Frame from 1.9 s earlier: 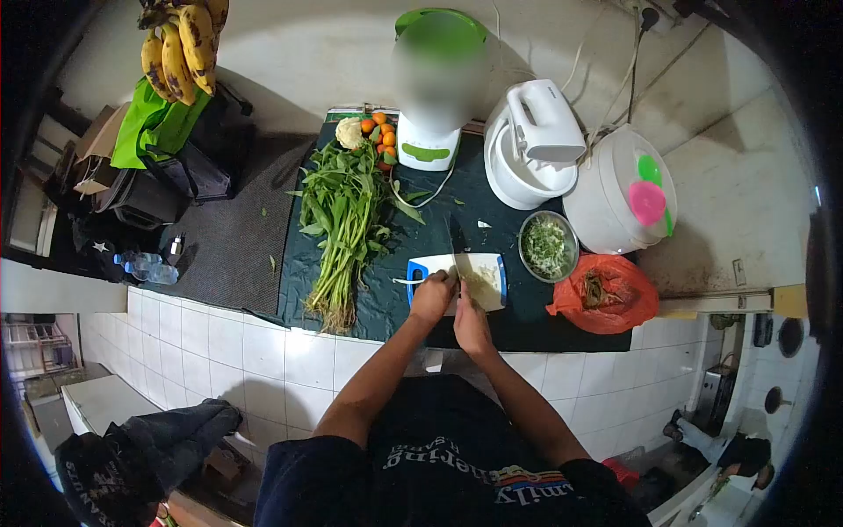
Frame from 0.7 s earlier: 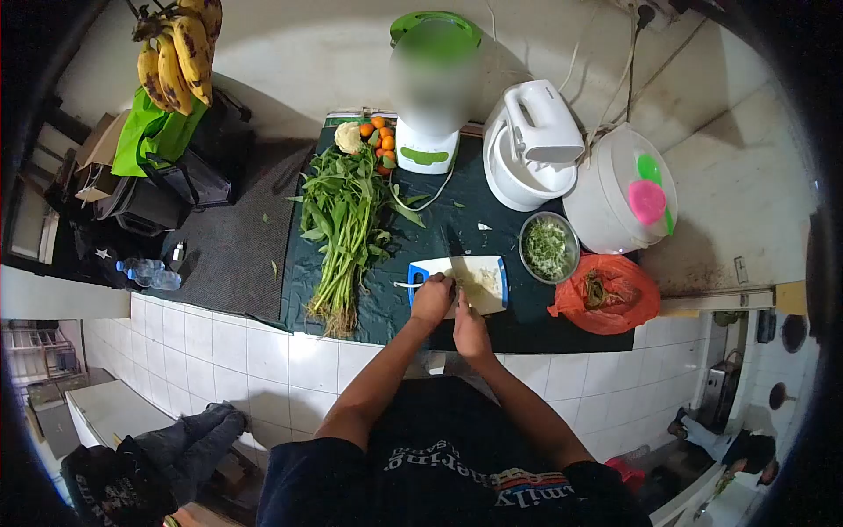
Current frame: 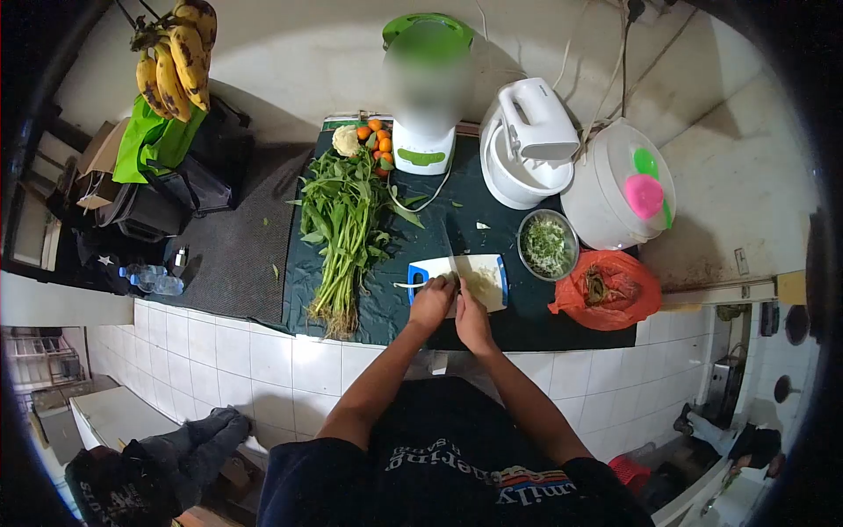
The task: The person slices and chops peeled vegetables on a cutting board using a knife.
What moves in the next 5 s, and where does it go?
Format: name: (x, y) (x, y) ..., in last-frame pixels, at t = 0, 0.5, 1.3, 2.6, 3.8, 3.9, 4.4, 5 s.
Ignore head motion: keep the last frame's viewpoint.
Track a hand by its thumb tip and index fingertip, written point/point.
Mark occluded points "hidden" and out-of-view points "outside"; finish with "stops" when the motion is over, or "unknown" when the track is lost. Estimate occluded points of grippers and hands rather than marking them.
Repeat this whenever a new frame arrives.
kitchen knife: (454, 254) (455, 254) (455, 258) (454, 254) (461, 255) (469, 257) (457, 271) (474, 273)
pale peeled vegetable stalks: (424, 283) (424, 284) (424, 284) (423, 285) (424, 285) (420, 286) (417, 279) (458, 282)
left hand: (452, 293)/(450, 289) (452, 289)/(449, 285) (452, 288)/(448, 286) (450, 288)/(447, 286) (452, 288)/(452, 286) (448, 290)/(450, 285) (421, 288)/(422, 283) (454, 295)/(461, 285)
right hand: (458, 297)/(465, 274) (459, 299)/(464, 276) (457, 307)/(461, 287) (457, 296)/(461, 275) (464, 303)/(470, 282) (472, 302)/(478, 281) (466, 319)/(469, 299) (477, 317)/(482, 295)

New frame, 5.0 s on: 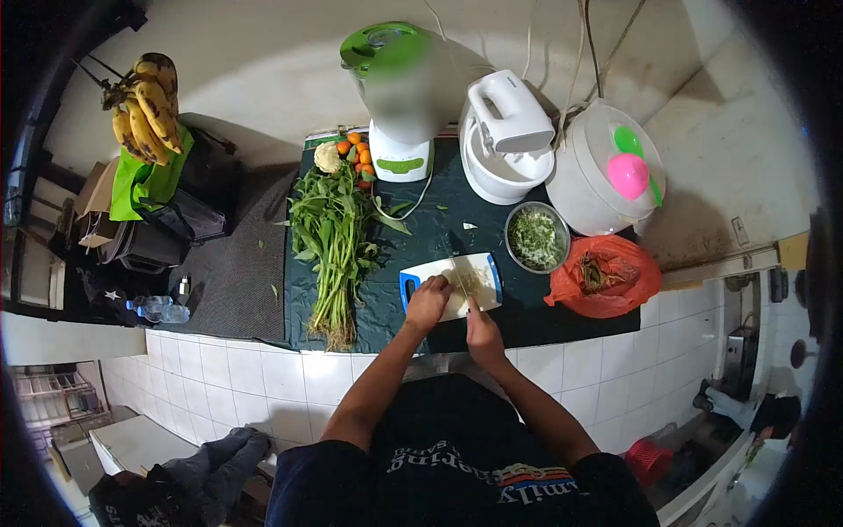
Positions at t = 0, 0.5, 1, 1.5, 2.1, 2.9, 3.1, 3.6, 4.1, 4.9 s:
kitchen knife: (462, 274) (461, 270) (461, 264) (457, 258) (454, 259) stops
right hand: (470, 317)/(473, 296) (467, 319)/(471, 297) (465, 304)/(469, 283) (461, 301)/(465, 279) (459, 309)/(464, 287) (454, 300)/(459, 279) (455, 305)/(460, 284) (454, 306)/(458, 287) (455, 307)/(458, 289) (454, 298)/(459, 277)

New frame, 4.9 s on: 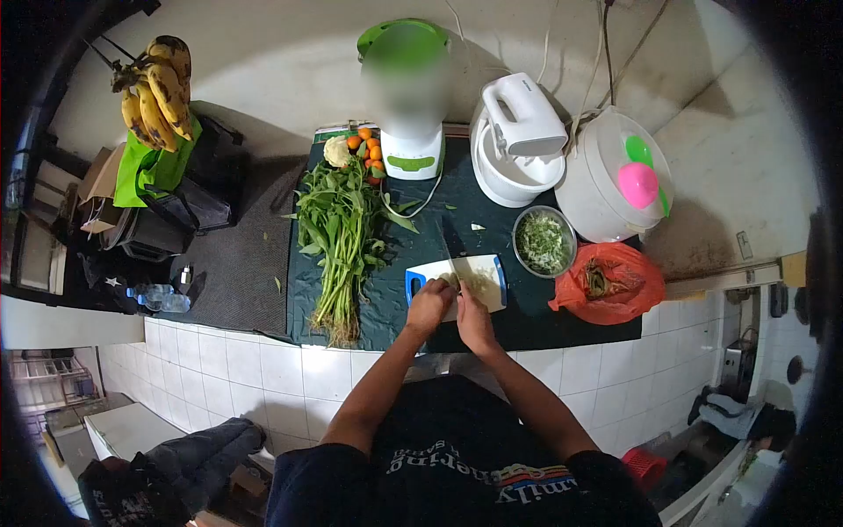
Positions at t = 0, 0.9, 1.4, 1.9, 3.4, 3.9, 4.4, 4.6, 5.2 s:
right hand: (460, 298)/(466, 278) (457, 305)/(462, 286) (456, 307)/(461, 289) (455, 310)/(462, 290) (460, 315)/(465, 296) (459, 309)/(464, 292) (460, 310)/(463, 290) (456, 297)/(462, 275) (458, 297)/(462, 277)

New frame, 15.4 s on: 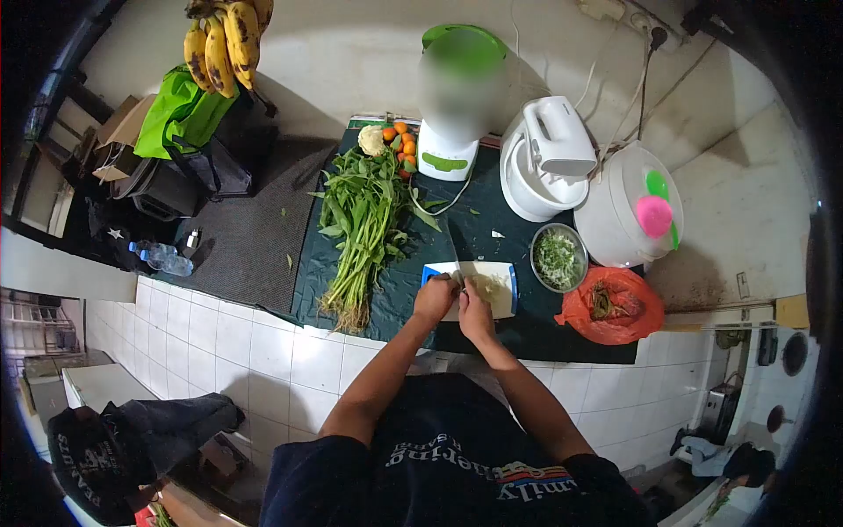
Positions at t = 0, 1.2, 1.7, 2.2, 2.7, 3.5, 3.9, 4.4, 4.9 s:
kitchen knife: (462, 258) (461, 263) (461, 264) (460, 262) (459, 266) (460, 265) (462, 269) (456, 265) (484, 274)
pale peeled vegetable stalks: (457, 279) (457, 282) (456, 281) (454, 284) (454, 284) (454, 286) (456, 291) (453, 288) (470, 291)
left hand: (456, 290)/(455, 288) (457, 290)/(456, 288) (455, 290)/(454, 288) (452, 304)/(452, 296) (455, 292)/(453, 286) (454, 293)/(453, 289) (453, 309)/(451, 304) (453, 306)/(452, 299) (469, 310)/(472, 302)
right hand: (462, 294)/(468, 276) (461, 302)/(467, 284) (459, 301)/(466, 285) (462, 301)/(467, 285) (461, 304)/(467, 284) (460, 305)/(464, 288) (465, 308)/(467, 291) (460, 308)/(464, 292) (490, 309)/(495, 298)

